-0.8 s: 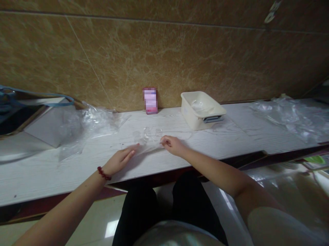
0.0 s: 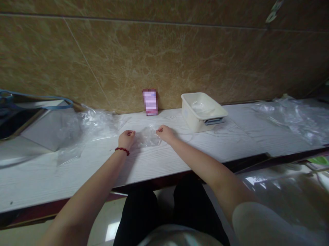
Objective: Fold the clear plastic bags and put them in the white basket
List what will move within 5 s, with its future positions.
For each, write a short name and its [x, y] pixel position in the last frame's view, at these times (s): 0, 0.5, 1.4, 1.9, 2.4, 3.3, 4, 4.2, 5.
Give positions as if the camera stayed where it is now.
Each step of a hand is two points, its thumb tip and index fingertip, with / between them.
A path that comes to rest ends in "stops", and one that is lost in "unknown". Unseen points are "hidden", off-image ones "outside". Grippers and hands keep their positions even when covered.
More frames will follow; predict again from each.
clear plastic bag: [147, 137] [146, 132] [147, 129] [148, 130] [147, 130] [147, 132] [145, 132] [148, 137] [149, 138]
left hand: [134, 132]/[134, 133] [135, 127]/[134, 129] [138, 124]/[135, 119] [140, 127]/[139, 123] [137, 128]/[138, 126] [141, 135]/[144, 133] [135, 124]/[138, 126] [141, 127]/[142, 129] unknown
right hand: [157, 132]/[159, 132] [156, 128]/[157, 128] [156, 125]/[157, 125] [156, 125]/[157, 125] [157, 126]/[159, 127] [148, 135]/[152, 127] [156, 123]/[151, 124] [158, 130]/[155, 130] [158, 131]/[157, 130]

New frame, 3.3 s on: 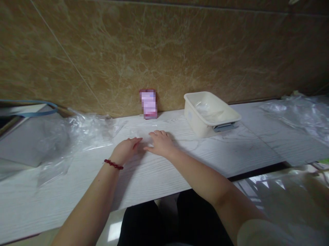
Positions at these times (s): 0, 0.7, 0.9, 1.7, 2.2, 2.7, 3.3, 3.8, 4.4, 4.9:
clear plastic bag: [145, 140] [143, 144] [147, 149] [149, 147] [153, 146] [151, 143] [146, 142] [146, 135] [144, 133] [147, 136]
left hand: [138, 144]/[142, 140] [129, 136]/[134, 137] [137, 138]/[139, 139] unknown
right hand: [147, 144]/[151, 134] [156, 133]/[150, 133] [159, 139]/[155, 139] [158, 138]/[157, 137] [159, 136]/[158, 134] [156, 138]/[158, 133] [152, 142]/[148, 138] [152, 143]/[150, 131] [157, 133]/[156, 131] [160, 132]/[159, 131]

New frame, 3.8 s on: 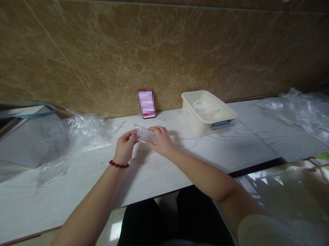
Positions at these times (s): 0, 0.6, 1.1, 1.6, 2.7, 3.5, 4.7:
clear plastic bag: [144, 135] [142, 133] [145, 135] [146, 135] [193, 105] hidden hidden
left hand: [138, 132]/[140, 131] [132, 133]/[128, 132] [137, 135]/[138, 130] [139, 135]/[141, 130] [188, 114]/[183, 99] unknown
right hand: [150, 142]/[148, 130] [155, 132]/[154, 130] [158, 131]/[157, 130] [154, 132]/[156, 130] [209, 109]/[202, 96] [215, 118]/[210, 114] [220, 99]/[220, 97]

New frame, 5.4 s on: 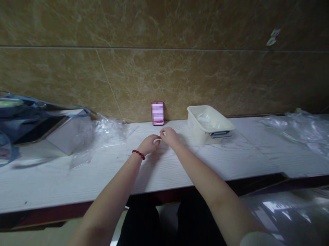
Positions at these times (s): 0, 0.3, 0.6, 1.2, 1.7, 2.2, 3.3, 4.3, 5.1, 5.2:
clear plastic bag: hidden hidden [113, 130] [138, 129] [152, 147] [158, 152] [155, 112] [158, 148] [157, 152] [157, 152]
left hand: [159, 141]/[161, 139] [132, 141]/[134, 136] [117, 136]/[117, 135] [134, 125]/[135, 130] [147, 135]/[144, 144] [149, 141]/[145, 136] [148, 104]/[146, 103] [145, 162]/[148, 159] [143, 144]/[139, 143] [144, 143]/[140, 143]
right hand: [163, 133]/[161, 133] [164, 136]/[162, 136] [165, 134]/[163, 134] [155, 140]/[156, 132] [159, 135]/[156, 137] [159, 134]/[159, 143] [166, 101]/[164, 100] [167, 167]/[168, 165] unknown

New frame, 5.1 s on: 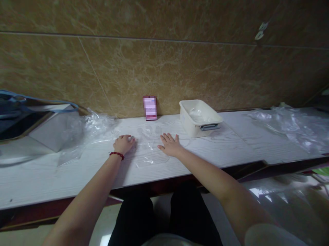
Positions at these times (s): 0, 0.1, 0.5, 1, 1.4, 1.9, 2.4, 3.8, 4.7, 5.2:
left hand: [134, 139]/[131, 138] [136, 138]/[132, 137] [131, 134]/[131, 135] [148, 139]/[150, 134] [153, 137]/[155, 131] [154, 149]/[153, 139] [135, 136]/[132, 131] [129, 135]/[127, 136] [141, 132]/[138, 130] [134, 137]/[134, 138]

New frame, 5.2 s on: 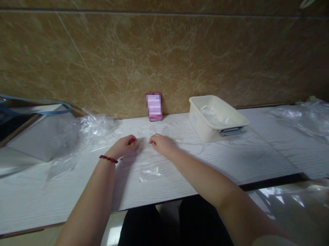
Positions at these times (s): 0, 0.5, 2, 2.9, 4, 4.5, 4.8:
left hand: [136, 142]/[136, 143] [140, 145]/[141, 139] [142, 147]/[143, 140] [142, 149]/[143, 140] [142, 154]/[143, 139] stops
right hand: [153, 142]/[149, 144] [153, 142]/[150, 144] [155, 142]/[151, 143] [145, 151]/[150, 139] [147, 150]/[152, 138] [149, 148]/[154, 138] [173, 135]/[175, 131]

